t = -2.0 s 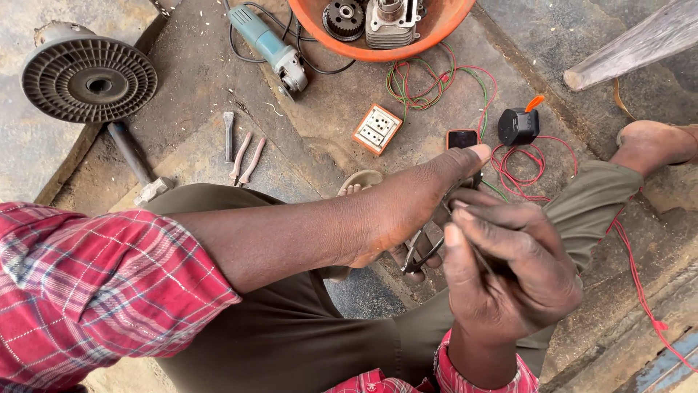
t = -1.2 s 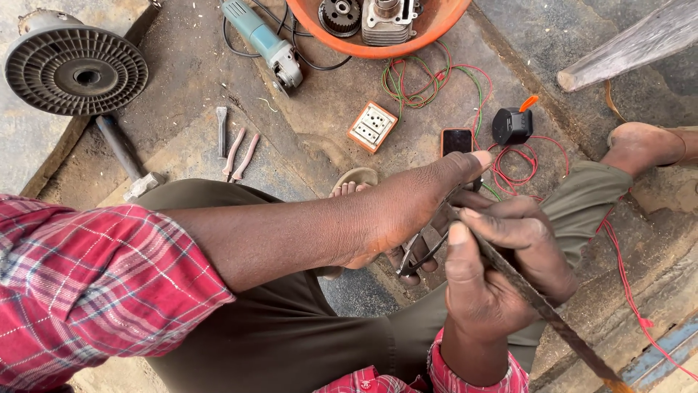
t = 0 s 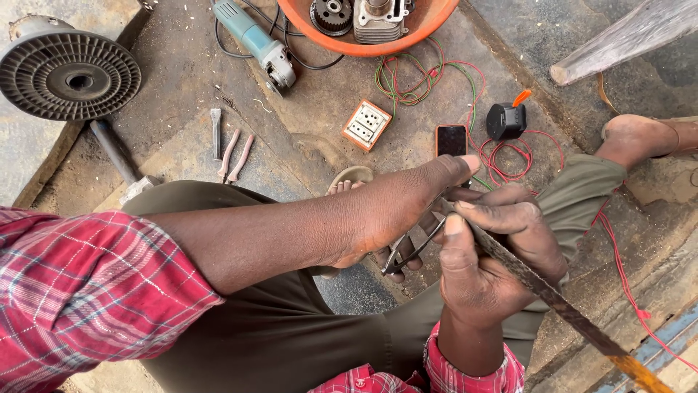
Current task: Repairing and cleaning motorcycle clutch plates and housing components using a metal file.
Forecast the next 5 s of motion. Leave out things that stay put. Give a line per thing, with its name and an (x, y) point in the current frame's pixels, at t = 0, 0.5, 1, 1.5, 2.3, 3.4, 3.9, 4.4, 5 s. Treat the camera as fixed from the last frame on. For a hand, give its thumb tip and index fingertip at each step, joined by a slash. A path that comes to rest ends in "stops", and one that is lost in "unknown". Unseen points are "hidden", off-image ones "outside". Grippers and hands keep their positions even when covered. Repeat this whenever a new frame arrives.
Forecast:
dark ring-shaped clutch plate: (424, 226) (429, 230) (425, 224) (423, 221) (416, 212) (410, 204) (417, 200) stops
orange and black hacksaw blade: (567, 311) (568, 312) (560, 309) (560, 308) (566, 306) (557, 300) (483, 316) (501, 301) (506, 299)
left hand: (472, 162)/(471, 209) (482, 163)/(486, 206) (476, 160)/(482, 202) (465, 151)/(472, 212) (455, 141)/(459, 185) (439, 134)/(442, 197) (442, 137)/(484, 177) (454, 144)/(472, 185) (455, 136)/(471, 185)
right hand: (454, 217)/(470, 212) (462, 225)/(479, 217) (452, 222)/(471, 213) (452, 210)/(471, 206) (457, 191)/(466, 190) (453, 181)/(464, 174) (423, 209)/(439, 195) (424, 213)/(441, 199) (427, 214)/(443, 198)

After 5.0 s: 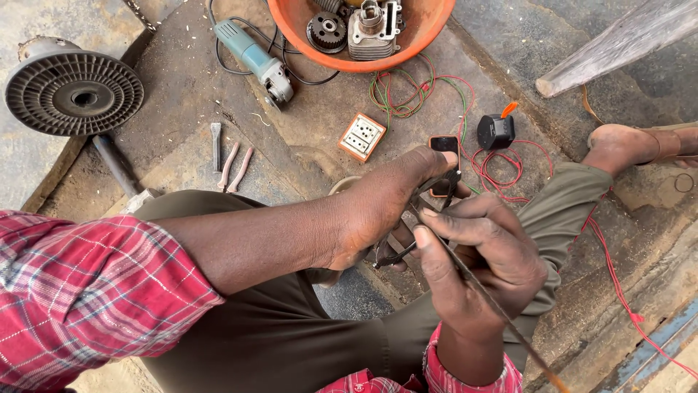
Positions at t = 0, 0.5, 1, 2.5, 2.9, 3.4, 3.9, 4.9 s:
dark ring-shaped clutch plate: (414, 215) (417, 213) (420, 205) (424, 203) (423, 198) (420, 203) (413, 202) (418, 210)
orange and black hacksaw blade: (496, 308) (501, 306) (445, 311) (429, 315) (440, 316) (424, 323) (440, 322) (440, 302)
left hand: (446, 154)/(462, 199) (451, 154)/(464, 198) (435, 142)/(466, 175) (436, 145)/(476, 173) (427, 140)/(473, 166) (423, 148)/(470, 177) (422, 145)/(463, 172) (426, 155)/(467, 178)
right hand: (421, 227)/(436, 212) (423, 226)/(437, 213) (405, 227)/(420, 221) (414, 229)/(422, 222) (400, 230)/(417, 224) (394, 231)/(407, 224) (405, 219)/(418, 215) (406, 215)/(423, 210)

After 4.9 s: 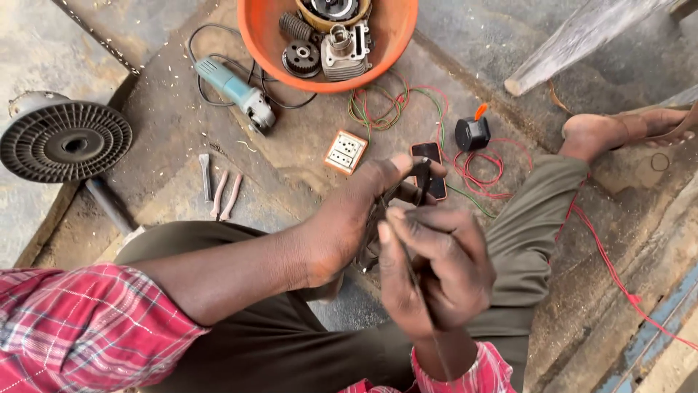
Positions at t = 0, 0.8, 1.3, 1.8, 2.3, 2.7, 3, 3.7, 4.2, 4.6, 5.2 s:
dark ring-shaped clutch plate: (395, 213) (398, 214) (400, 216) (403, 220) (403, 219) (395, 220) (400, 221) (401, 220) (402, 221) (396, 228) (386, 251)
orange and black hacksaw blade: (421, 300) (462, 303) (472, 301) (512, 300) (523, 289) (501, 306) (513, 297) (460, 300) (440, 335) (434, 343) (414, 346)
left hand: (397, 159)/(439, 177) (407, 164)/(446, 180) (410, 156)/(450, 180) (414, 154)/(447, 193) (417, 152)/(446, 185) (419, 157)/(447, 195) (422, 159)/(439, 198) (418, 156)/(459, 192) (420, 158)/(463, 200) (421, 166)/(448, 196) (426, 186)/(435, 234)
right hand: (382, 218)/(396, 212) (404, 214)/(415, 206) (398, 217)/(412, 210) (413, 212)/(426, 205) (427, 213)/(436, 204) (414, 219)/(423, 213) (431, 210)/(444, 199) (379, 244)/(392, 231) (368, 261)/(372, 253) (361, 276)/(363, 265) (371, 259)/(371, 254)

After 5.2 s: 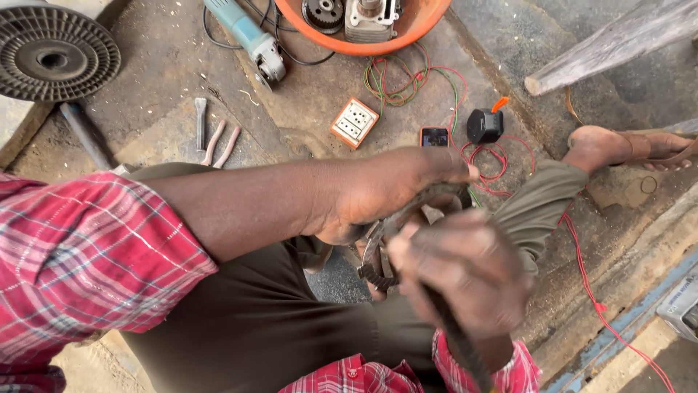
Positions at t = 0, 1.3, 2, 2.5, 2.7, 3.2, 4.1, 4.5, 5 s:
dark ring-shaped clutch plate: (410, 231) (424, 208) (416, 202) (420, 205) (420, 205) (418, 203) (416, 197) (436, 157) (429, 156)
orange and black hacksaw blade: (453, 330) (527, 302) (480, 298) (559, 280) (571, 302) (544, 302) (569, 302) (561, 269) (466, 164)
left hand: (471, 169)/(459, 220) (456, 145)/(460, 196) (450, 140)/(467, 183) (456, 143)/(449, 189) (457, 144)/(451, 192) (454, 138)/(456, 187) (456, 141)/(455, 191) (450, 74)/(504, 127) (452, 68)/(500, 128)
right hand: (408, 237)/(416, 231) (446, 198)/(461, 195) (416, 215)/(432, 208) (444, 210)/(445, 194) (445, 211)/(448, 198) (435, 211)/(441, 203) (440, 213)/(449, 199) (395, 264)/(419, 257) (395, 247)/(431, 230)

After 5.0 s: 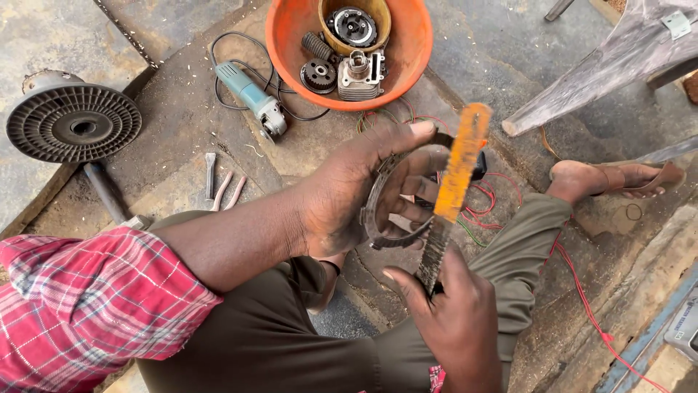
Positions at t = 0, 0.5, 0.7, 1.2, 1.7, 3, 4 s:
dark ring-shaped clutch plate: (413, 191) (428, 183) (427, 181) (437, 179) (402, 174) (409, 191) (391, 180)
orange and black hacksaw blade: (452, 200) (403, 207) (399, 209) (412, 192) (377, 220) (367, 202) (366, 208)
left hand: (425, 122)/(474, 167) (388, 77)/(496, 129) (381, 79)/(489, 134) (389, 97)/(476, 120) (313, 91)/(438, 101) (322, 90)/(460, 127) (321, 93)/(424, 113)
right hand: (392, 277)/(425, 261) (379, 301)/(419, 233) (380, 296)/(410, 234) (391, 283)/(440, 225) (378, 300)/(404, 242) (376, 287)/(403, 228) (374, 289)/(397, 230)

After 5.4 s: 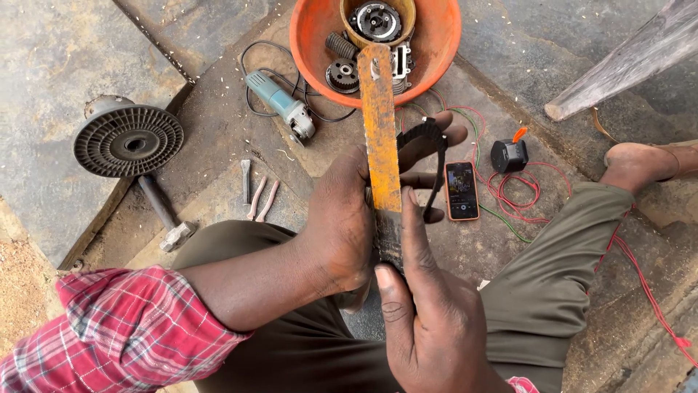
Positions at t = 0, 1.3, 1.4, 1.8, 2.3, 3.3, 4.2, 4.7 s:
dark ring-shaped clutch plate: (408, 183) (404, 168) (408, 180) (419, 182) (417, 192) (402, 184) (431, 175) (456, 221)
orange and black hacksaw blade: (383, 162) (446, 162) (426, 163) (400, 150) (398, 154) (359, 154) (574, 293) (567, 260)
left hand: (380, 150)/(418, 142) (369, 128)/(425, 120) (379, 134)/(447, 115) (411, 189)/(411, 165) (374, 147)/(422, 147) (353, 134)/(432, 124) (368, 78)/(492, 120) (432, 131)/(513, 175)
right hand: (384, 269)/(415, 196) (409, 275)/(459, 208) (410, 264)/(458, 197) (388, 264)/(431, 194) (386, 260)/(427, 193) (374, 260)/(396, 190) (589, 299)/(599, 248) (480, 238)/(554, 233)

